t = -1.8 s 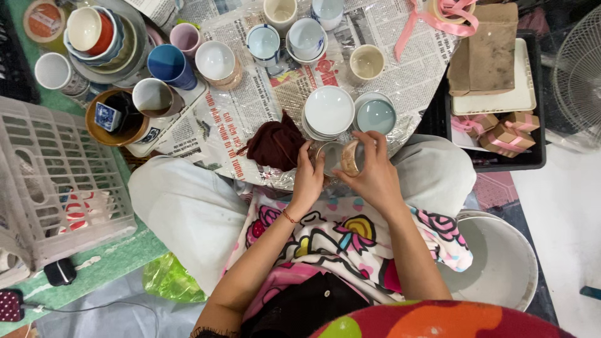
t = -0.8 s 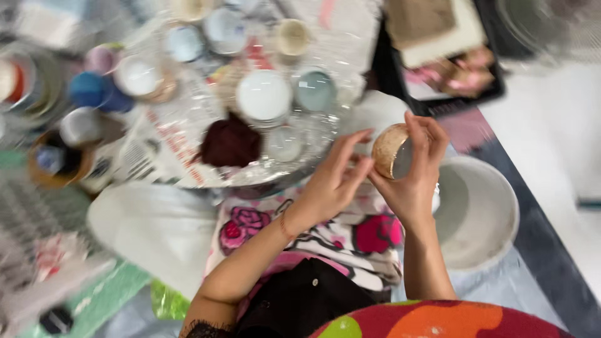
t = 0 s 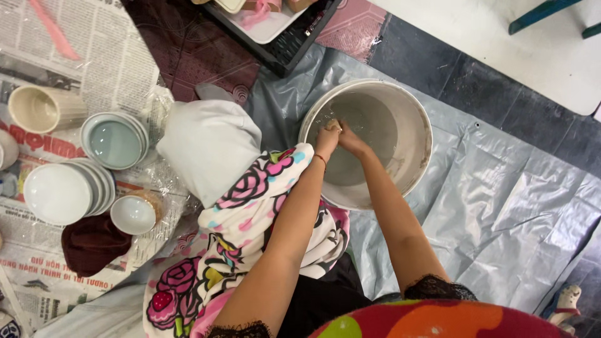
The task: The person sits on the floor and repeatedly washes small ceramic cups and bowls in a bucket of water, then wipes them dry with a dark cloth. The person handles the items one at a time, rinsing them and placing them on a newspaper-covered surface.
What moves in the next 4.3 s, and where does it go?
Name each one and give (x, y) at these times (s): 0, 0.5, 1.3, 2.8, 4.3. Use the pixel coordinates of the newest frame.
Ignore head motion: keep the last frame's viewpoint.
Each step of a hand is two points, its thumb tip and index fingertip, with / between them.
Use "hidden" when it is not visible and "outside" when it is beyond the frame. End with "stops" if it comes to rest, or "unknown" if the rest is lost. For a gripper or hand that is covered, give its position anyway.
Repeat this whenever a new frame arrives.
left hand: (339, 118)/(333, 121) (331, 136)/(322, 122) (324, 133)/(323, 129) (333, 142)/(327, 133) (347, 131)/(339, 125)
right hand: (326, 134)/(335, 117) (330, 138)/(328, 133) (340, 135)/(350, 136) (338, 137)/(339, 133) (349, 140)/(353, 124)

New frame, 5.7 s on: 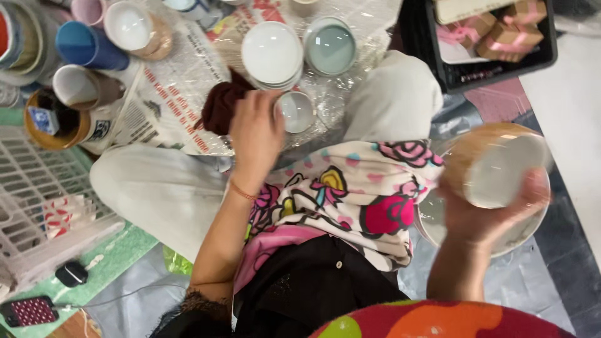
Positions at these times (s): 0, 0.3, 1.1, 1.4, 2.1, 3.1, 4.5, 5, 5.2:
tan ceramic cup with white interior: (496, 167) (297, 125) (204, 125) (208, 116) (214, 144) (201, 147) (251, 131) (205, 151) (207, 140)
dark maroon cloth: (224, 106) (244, 104) (210, 133) (248, 161) (206, 153) (192, 154) (225, 148) (243, 151) (226, 142)
left hand: (284, 112)/(281, 90) (239, 119)/(229, 101) (191, 124)/(197, 122) (218, 135)/(237, 133) (223, 135)/(211, 106) (209, 145)/(192, 127) (239, 146)/(225, 112) (165, 141)/(205, 112) (168, 122)/(210, 107)
right hand: (535, 181)/(509, 147) (332, 117)/(314, 100) (206, 98)/(205, 99) (206, 79)/(198, 88) (210, 129)/(212, 91) (242, 149)/(213, 139) (259, 125)/(239, 99) (234, 134)/(219, 112) (215, 131)/(202, 108)

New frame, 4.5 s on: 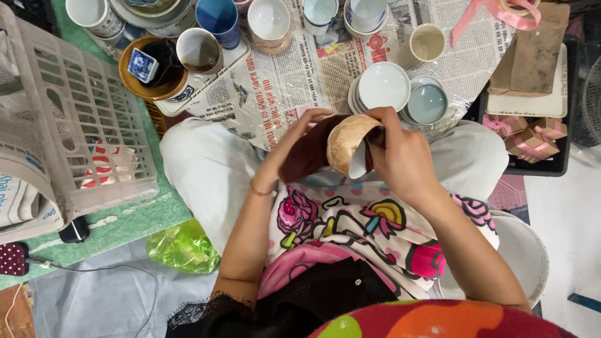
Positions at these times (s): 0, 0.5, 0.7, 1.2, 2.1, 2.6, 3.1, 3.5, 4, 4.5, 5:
tan ceramic cup with white interior: (353, 145) (314, 145) (306, 137) (311, 137) (321, 137) (319, 132) (329, 151) (319, 134) (313, 134) (309, 144) (316, 133)
dark maroon cloth: (315, 150) (332, 159) (340, 145) (300, 125) (318, 155) (322, 157) (337, 146) (327, 157) (361, 159) (334, 133) (336, 130)
left hand: (325, 153)/(327, 120) (293, 124)/(324, 114) (282, 109)/(322, 112) (285, 107)/(315, 104) (305, 122)/(328, 118) (318, 128)/(327, 115) (323, 125)/(338, 128) (318, 128)/(332, 116) (286, 114)/(324, 111) (295, 136)/(329, 124) (321, 139)/(304, 108)
right hand: (371, 142)/(370, 116) (338, 141)/(337, 118) (344, 132)/(347, 110) (304, 183)/(303, 143) (321, 154)/(320, 143) (327, 140)/(325, 131) (338, 171)/(320, 157) (329, 159)/(319, 137) (363, 179)/(376, 133) (321, 151)/(338, 121) (336, 127)/(343, 109)

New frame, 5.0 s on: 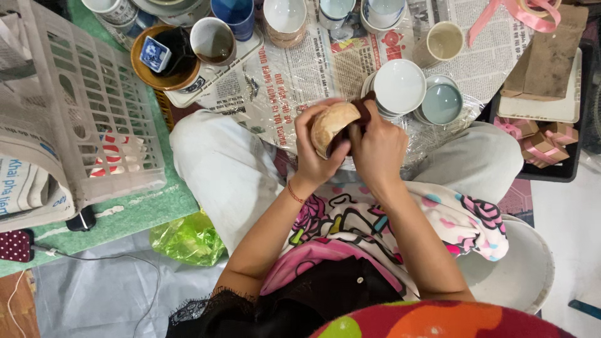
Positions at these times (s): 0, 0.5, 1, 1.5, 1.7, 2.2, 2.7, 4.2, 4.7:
tan ceramic cup with white interior: (334, 129) (314, 119) (316, 118) (317, 117) (318, 117) (323, 119) (328, 120) (336, 108) (316, 97)
dark maroon cloth: (352, 127) (329, 110) (314, 111) (312, 114) (324, 105) (329, 113) (338, 112) (339, 113) (338, 133)
left hand: (340, 135)/(324, 102) (318, 124)/(318, 96) (317, 133)/(316, 128) (310, 132)/(311, 116) (318, 129)/(314, 106) (327, 131)/(327, 112) (317, 125)/(319, 106) (314, 109)/(323, 87) (291, 100)/(301, 79)
right hand: (353, 124)/(361, 105) (346, 116)/(339, 96) (342, 119)/(326, 100) (333, 121)/(322, 103) (336, 112)/(329, 91) (341, 115)/(340, 92) (351, 124)/(350, 95) (313, 142)/(333, 117) (328, 141)/(347, 125)

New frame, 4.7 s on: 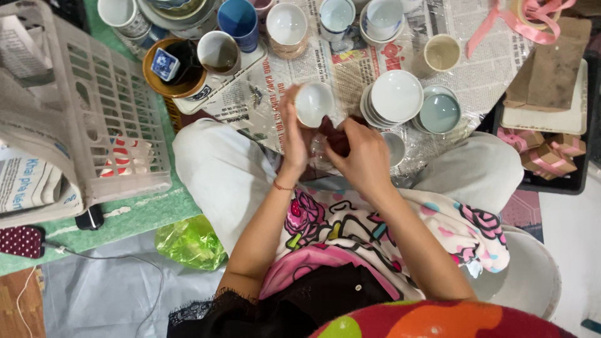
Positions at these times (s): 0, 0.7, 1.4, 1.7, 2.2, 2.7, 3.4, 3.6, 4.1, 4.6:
tan ceramic cup with white interior: (313, 105) (300, 32) (270, 71) (273, 75) (276, 73) (276, 80) (280, 9) outside (275, 9) hidden
pink ceramic cup: (262, 6) (262, 6) (262, 6) (262, 6) (262, 6) outside outside outside outside outside
left hand: (289, 107)/(298, 88) (277, 63)/(288, 57) (255, 80)/(266, 76) (272, 89)/(268, 77) (273, 89)/(258, 78) (269, 93)/(258, 83) unknown
right hand: (325, 146)/(342, 131) (315, 28)/(317, 10) (281, 67)/(291, 53) (279, 68)/(287, 56) (268, 9)/(283, 16) outside outside outside outside outside

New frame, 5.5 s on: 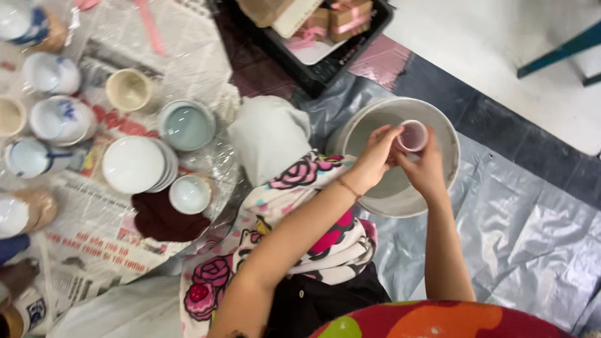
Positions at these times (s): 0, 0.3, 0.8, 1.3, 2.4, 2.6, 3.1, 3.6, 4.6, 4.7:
pink ceramic cup: (410, 137) (371, 144) (353, 144) (350, 136) (363, 145) (353, 144) (347, 144) (351, 142) (361, 137) (367, 139)
left hand: (395, 129)/(390, 126) (361, 136)/(367, 144) (339, 134)/(327, 140) (340, 129)/(346, 139) (355, 140)/(353, 147) (346, 136)/(348, 140) (348, 143)/(348, 141) (339, 141)/(338, 145) (365, 134)/(361, 133) (365, 134)/(362, 133)
right hand: (390, 150)/(412, 122) (365, 155)/(380, 137) (353, 147)/(364, 128) (350, 131)/(350, 138) (359, 155)/(366, 153) (360, 133)/(354, 146) (348, 140)/(344, 147) (348, 148)/(346, 145) (374, 138)/(361, 143) (369, 142)/(362, 151)

